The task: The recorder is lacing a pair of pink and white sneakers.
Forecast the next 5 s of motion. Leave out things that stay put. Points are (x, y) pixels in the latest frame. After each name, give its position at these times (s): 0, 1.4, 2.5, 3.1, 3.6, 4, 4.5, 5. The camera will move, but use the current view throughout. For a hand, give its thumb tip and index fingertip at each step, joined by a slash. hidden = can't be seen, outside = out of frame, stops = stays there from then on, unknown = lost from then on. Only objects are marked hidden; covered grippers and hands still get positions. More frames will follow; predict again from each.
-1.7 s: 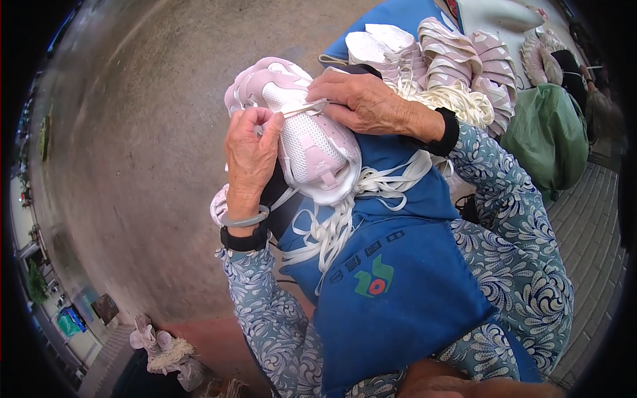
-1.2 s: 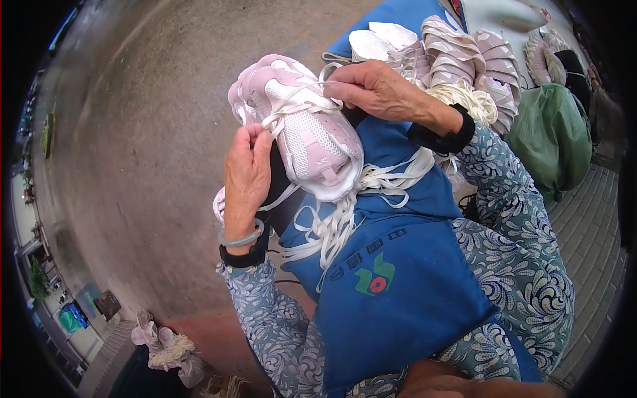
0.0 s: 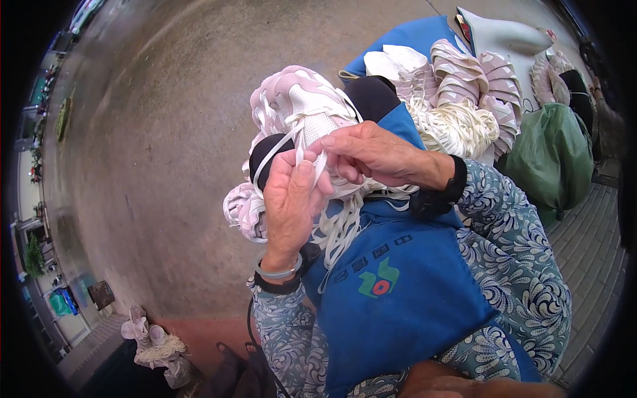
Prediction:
pink and white sneaker upper: (317, 121) (317, 121) (324, 134) stops
white flat shoelace: (303, 144) (396, 178) (333, 152) (331, 159) stops
left hand: (307, 161)/(316, 154) (485, 259)/(499, 247) (297, 121)/(297, 115) (299, 125)/(295, 125) (301, 122)/(298, 120) (305, 115)/(301, 113) (298, 128)/(297, 124) (294, 122)/(291, 119)

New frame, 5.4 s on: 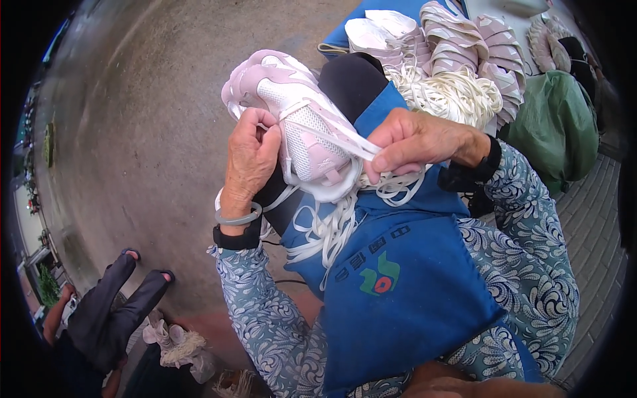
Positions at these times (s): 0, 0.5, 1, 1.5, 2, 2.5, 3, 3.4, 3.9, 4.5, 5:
white flat shoelace: (333, 135) (309, 156) (298, 144) (313, 157) (310, 156) (316, 146) (322, 148) (333, 136) (333, 126) (291, 114) (303, 108)
left hand: (277, 122)/(274, 123) (291, 144)/(306, 152) (215, 152)/(224, 141) (317, 186)/(333, 202) (354, 204)/(361, 212) (299, 183)/(324, 169) (325, 151)/(353, 141) (327, 147)/(348, 141) (338, 142)/(360, 138) (186, 215)/(194, 230) (163, 296)/(160, 287)
right hand: (376, 169)/(375, 182) (327, 231)/(339, 221) (495, 97)/(476, 67) (404, 236)/(376, 204) (315, 179)/(328, 177) (322, 194)/(332, 199) (342, 177)/(343, 194) (364, 157)/(358, 173) (375, 146)/(373, 165) (400, 74)/(397, 94) (405, 53)/(402, 68)

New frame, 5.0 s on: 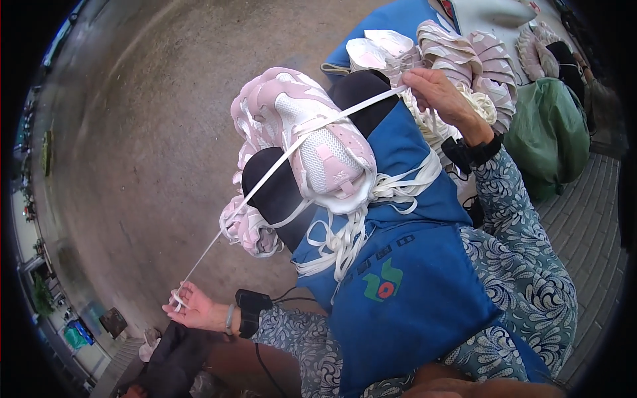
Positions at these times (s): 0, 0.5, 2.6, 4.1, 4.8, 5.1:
left hand: (166, 311)/(163, 302) (165, 291)/(166, 279) (284, 141)/(285, 144) (304, 163)/(284, 136) (296, 155)/(287, 136) (295, 149)/(286, 130)
right hand: (404, 74)/(401, 89) (368, 126)/(359, 127) (341, 119)/(348, 114) (349, 151)/(339, 119) (357, 126)/(346, 109) (347, 123)/(335, 111)

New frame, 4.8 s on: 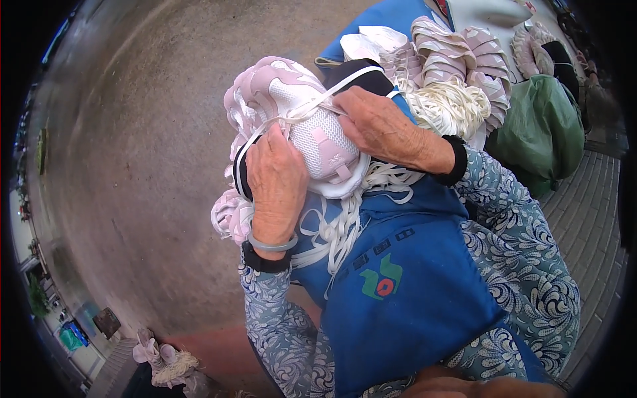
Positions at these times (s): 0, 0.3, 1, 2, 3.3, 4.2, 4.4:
pink and white sneaker upper: (315, 134) (314, 128) (293, 110) (304, 131) (311, 139) (311, 139) (314, 134)
white flat shoelace: (302, 112) (302, 112) (290, 118) (292, 119) (337, 153) (332, 166) (333, 177)
left hand: (289, 144)/(280, 124) (288, 138)/(278, 119) (307, 149)/(281, 120) (289, 139)/(279, 134) (298, 159)/(292, 157) (277, 136)/(278, 148) (316, 158)/(330, 167)
right hand: (353, 115)/(342, 98) (342, 111)/(330, 99) (306, 181)/(289, 172) (309, 133)/(313, 128) (375, 182)/(369, 195) (385, 211)/(382, 225) (357, 246)/(357, 243)

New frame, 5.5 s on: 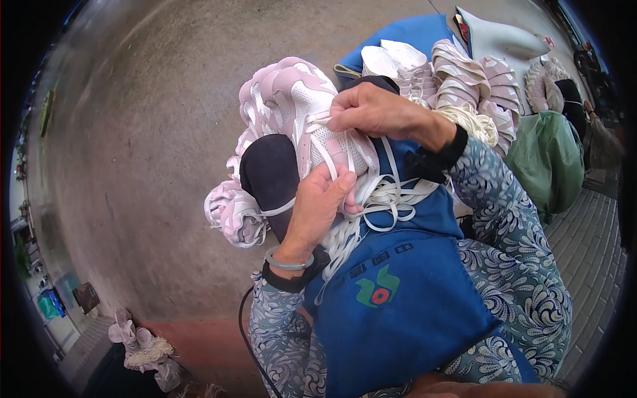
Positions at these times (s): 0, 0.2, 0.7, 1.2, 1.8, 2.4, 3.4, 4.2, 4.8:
white flat shoelace: (323, 149) (326, 150) (324, 161) (336, 168) (330, 177) (337, 176) (321, 175) (360, 163) (361, 160)
left hand: (351, 171)/(353, 176) (354, 171)/(356, 177) (326, 194)/(333, 199) (373, 204)/(374, 212) (343, 229)/(349, 242) (383, 240)/(381, 244) (325, 181)/(332, 159) (386, 223)/(370, 212) (392, 219)/(376, 215)
right hand: (336, 129)/(342, 130) (341, 130)/(348, 120) (343, 122)/(345, 117) (360, 152)/(342, 122) (368, 158)/(360, 120) (348, 205)/(340, 203) (361, 248)/(360, 239) (367, 185)/(338, 157) (365, 182)/(344, 169)

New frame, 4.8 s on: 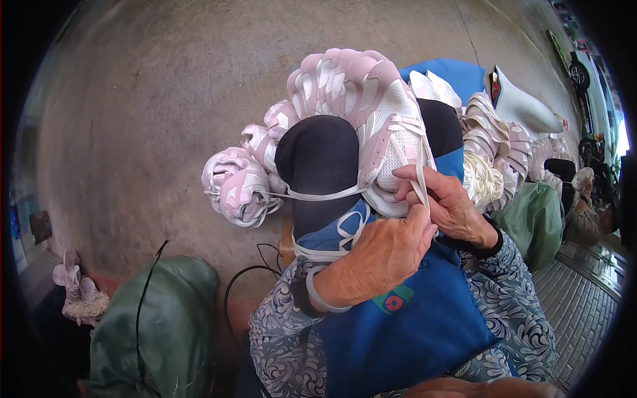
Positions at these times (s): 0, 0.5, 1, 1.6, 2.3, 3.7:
pink and white sneaker upper: (396, 144) (394, 145) (398, 126) (383, 147) (389, 167) (389, 167)
white flat shoelace: (419, 169) (417, 154) (395, 154) (364, 152) (360, 161) (365, 163)
left hand: (433, 232)/(418, 224) (439, 228)/(425, 213) (432, 218)/(415, 212) (360, 166)/(347, 176) (360, 173)/(340, 176) (367, 174)/(345, 175)
right hand: (413, 190)/(396, 173) (418, 184)/(411, 149) (450, 138)/(437, 128) (407, 152)/(397, 149) (436, 93)/(437, 101) (439, 93)/(434, 97)

